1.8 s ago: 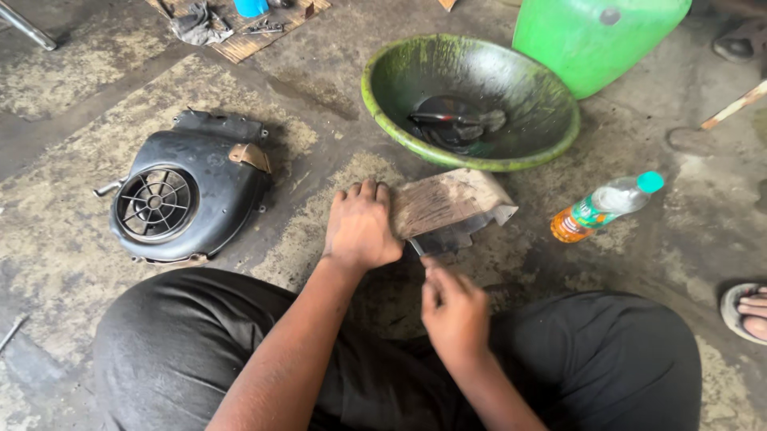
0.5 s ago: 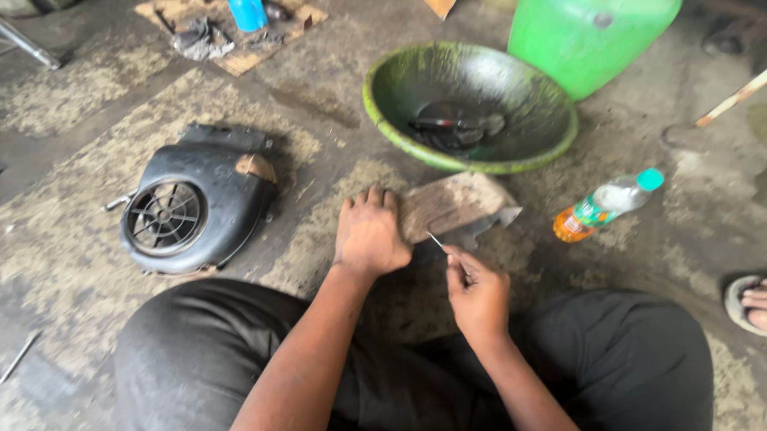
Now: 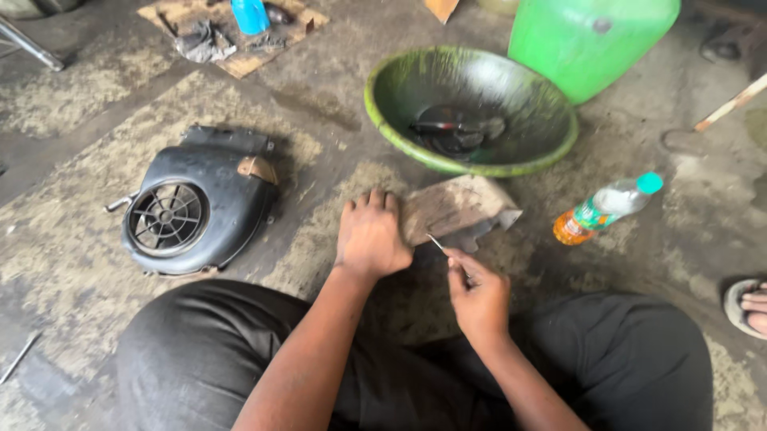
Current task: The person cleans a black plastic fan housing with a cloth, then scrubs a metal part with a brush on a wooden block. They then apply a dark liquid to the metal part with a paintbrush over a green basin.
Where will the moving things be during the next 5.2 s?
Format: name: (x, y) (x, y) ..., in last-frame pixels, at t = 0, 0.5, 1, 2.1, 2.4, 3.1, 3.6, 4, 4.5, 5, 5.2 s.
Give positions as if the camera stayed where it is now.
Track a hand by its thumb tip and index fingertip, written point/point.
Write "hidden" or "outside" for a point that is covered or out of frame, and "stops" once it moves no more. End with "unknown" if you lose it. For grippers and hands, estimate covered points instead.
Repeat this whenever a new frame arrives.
thin metal scraper blade: (439, 245) (438, 242) (429, 248) (425, 244) (432, 241) (445, 224) (446, 224) (443, 229) (463, 216) (454, 225) (420, 242)
right hand: (462, 255)/(458, 245) (458, 253)/(453, 243) (453, 260)/(449, 258) (448, 258)/(443, 252) (453, 257)/(445, 244) (451, 252)/(445, 241) (453, 247)/(446, 232) (449, 250)/(444, 242) (466, 243)/(457, 233) (458, 246)/(451, 234) (442, 256)/(436, 246)

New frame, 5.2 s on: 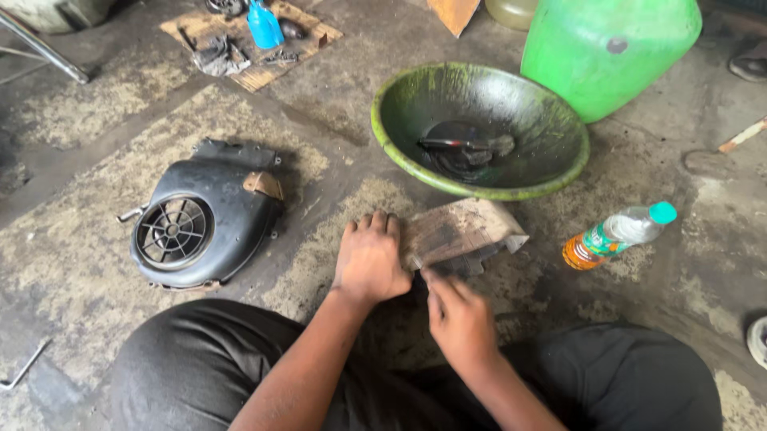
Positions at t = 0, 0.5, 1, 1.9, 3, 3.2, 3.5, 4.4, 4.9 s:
thin metal scraper blade: (421, 265) (453, 238) (470, 237) (436, 250) (439, 244) (460, 222) (462, 220) (429, 222) (440, 226)
left hand: (402, 266)/(392, 228) (399, 267)/(391, 223) (401, 268)/(392, 226) (399, 266)/(394, 225) (401, 269)/(392, 226) (403, 272)/(393, 228) (404, 270)/(395, 229) (406, 267)/(393, 220) (406, 269)/(384, 188)
right hand: (442, 280)/(436, 269) (452, 265)/(451, 265) (472, 262)/(464, 251) (446, 268)/(442, 255) (446, 264)/(443, 253) (460, 246)/(456, 239) (462, 236)/(457, 226) (433, 247)/(430, 237) (442, 240)/(439, 231)

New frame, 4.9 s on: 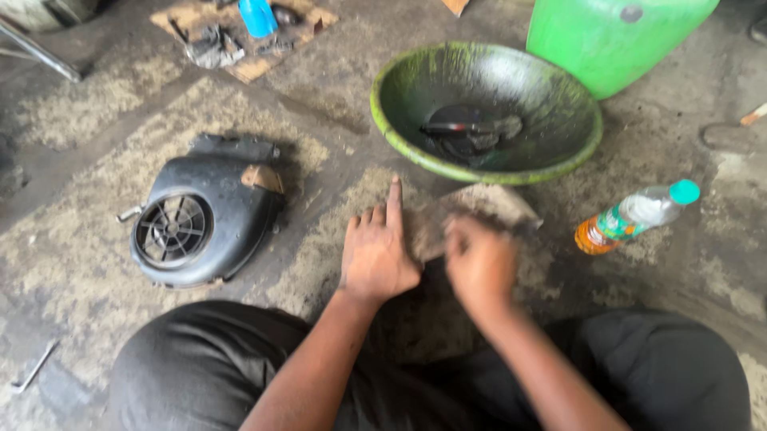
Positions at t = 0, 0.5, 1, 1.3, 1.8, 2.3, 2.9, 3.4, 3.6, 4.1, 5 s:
dirty ribbed plastic cover: (443, 223) (446, 218) (449, 216) (449, 223) (451, 225) (448, 218) (454, 218) (452, 218) (396, 226) (321, 230) (384, 245)
thin metal scraper blade: (445, 214) (421, 236) (421, 253) (427, 264) (475, 247) (477, 245) (481, 246) (483, 244) (574, 210) stops
left hand: (410, 259)/(388, 176) (411, 253)/(388, 174) (416, 252)/(392, 166) (410, 256)/(397, 172) (409, 259)/(398, 175) (404, 254)/(397, 173) (408, 255)/(402, 171) (400, 245)/(398, 165) (369, 248)/(389, 163) (321, 243)/(392, 232) (354, 274)/(376, 202)
right hand: (447, 229)/(444, 219) (439, 242)/(431, 237) (445, 260)/(440, 252) (451, 276)/(446, 263) (473, 267)/(468, 261) (481, 263)/(477, 255) (486, 264)/(483, 250) (501, 258)/(502, 246) (578, 226)/(579, 216) (586, 224)/(586, 213) (585, 226)/(585, 215)

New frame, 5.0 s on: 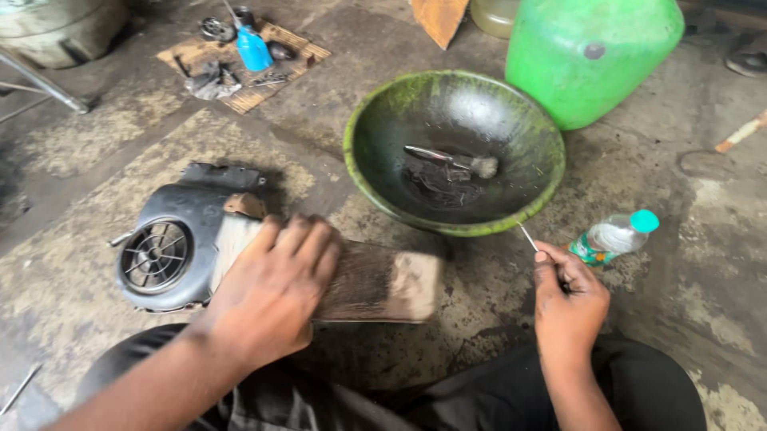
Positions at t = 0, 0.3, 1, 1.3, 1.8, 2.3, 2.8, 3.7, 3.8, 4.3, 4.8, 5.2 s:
dirty ribbed plastic cover: (336, 278) (350, 263) (351, 260) (350, 265) (350, 263) (350, 264) (346, 264) (344, 263) (347, 262) (340, 262) (258, 164) (114, 162)
thin metal scraper blade: (530, 239) (500, 244) (399, 287) (386, 298) (379, 305) (399, 301) (417, 296) (409, 292) (386, 296) (405, 285) (415, 316) (429, 319)
left hand: (305, 308)/(327, 235) (317, 294)/(317, 224) (331, 293)/(316, 231) (326, 293)/(315, 238) (331, 297)/(327, 237) (330, 298)/(332, 232) (329, 300)/(334, 233) (329, 291)/(332, 233) (330, 293)/(334, 234) (324, 294)/(326, 235) (185, 234)/(149, 205) (135, 232)/(149, 229)
right hand: (542, 255)/(542, 243) (510, 262)/(508, 248) (402, 317)/(398, 309) (389, 326)/(388, 318) (404, 329)/(400, 314) (420, 310)/(409, 301) (426, 301)/(418, 296) (426, 301)/(416, 292) (414, 305)/(406, 297) (433, 299)/(424, 291) (439, 325)/(434, 322) (427, 323)/(428, 326)

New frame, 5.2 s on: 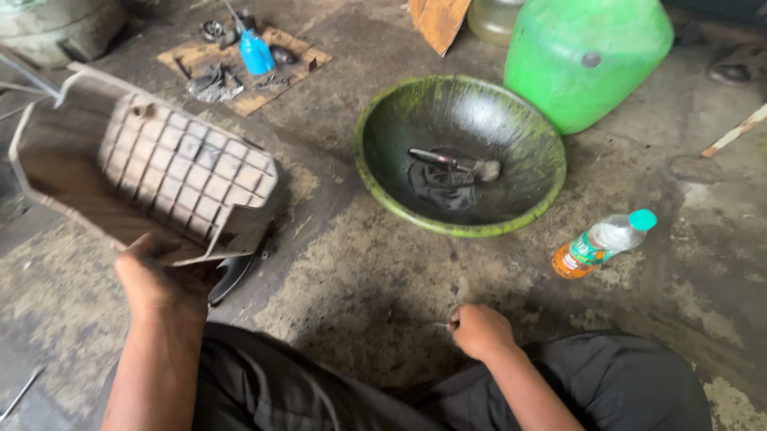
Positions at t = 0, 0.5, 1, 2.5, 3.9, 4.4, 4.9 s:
dirty ribbed plastic cover: (146, 168) (151, 168) (189, 152) (365, 160) (395, 269) (414, 289) (338, 196)
green basin: (460, 156) (460, 156) (462, 169) (415, 283) stops
paintbrush: (454, 163) (454, 163) (454, 163) (396, 257) (478, 277) (487, 273) (476, 250)
left hand: (164, 235)/(177, 233) (166, 238)/(169, 234) (182, 233)/(191, 225) (329, 212)/(296, 145) (358, 218)/(347, 240) (364, 215)/(390, 246) (272, 165)/(308, 161)
right hand: (441, 327)/(441, 331) (396, 296)/(395, 252) (488, 234)/(482, 236) (411, 266)/(411, 258) (471, 288)/(472, 276) (480, 284)/(477, 273) (467, 261)/(471, 259)

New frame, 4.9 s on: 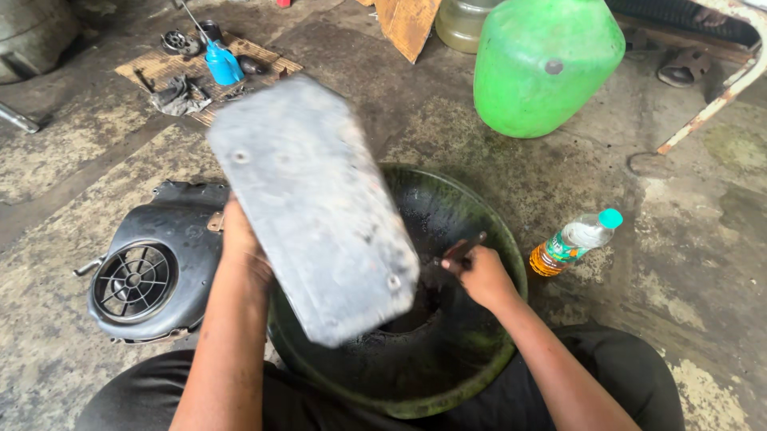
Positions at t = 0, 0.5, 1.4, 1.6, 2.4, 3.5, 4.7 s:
dirty ribbed plastic cover: (314, 210) (303, 207) (324, 204) (368, 233) (379, 304) (318, 217) (310, 202)
paintbrush: (453, 254) (446, 256) (442, 286) (492, 251) (494, 255) (437, 275) (446, 269)
left hand: (245, 183)/(281, 177) (226, 185)/(263, 170) (253, 171)/(284, 192) (357, 216)/(332, 237) (427, 363)/(416, 353) (247, 214)/(270, 194) (232, 220)/(262, 200)
right hand: (446, 265)/(449, 262) (440, 267)/(441, 262) (437, 289)/(439, 282) (483, 255)/(481, 253) (481, 267)/(482, 258) (442, 285)/(443, 277) (448, 272)/(444, 266)

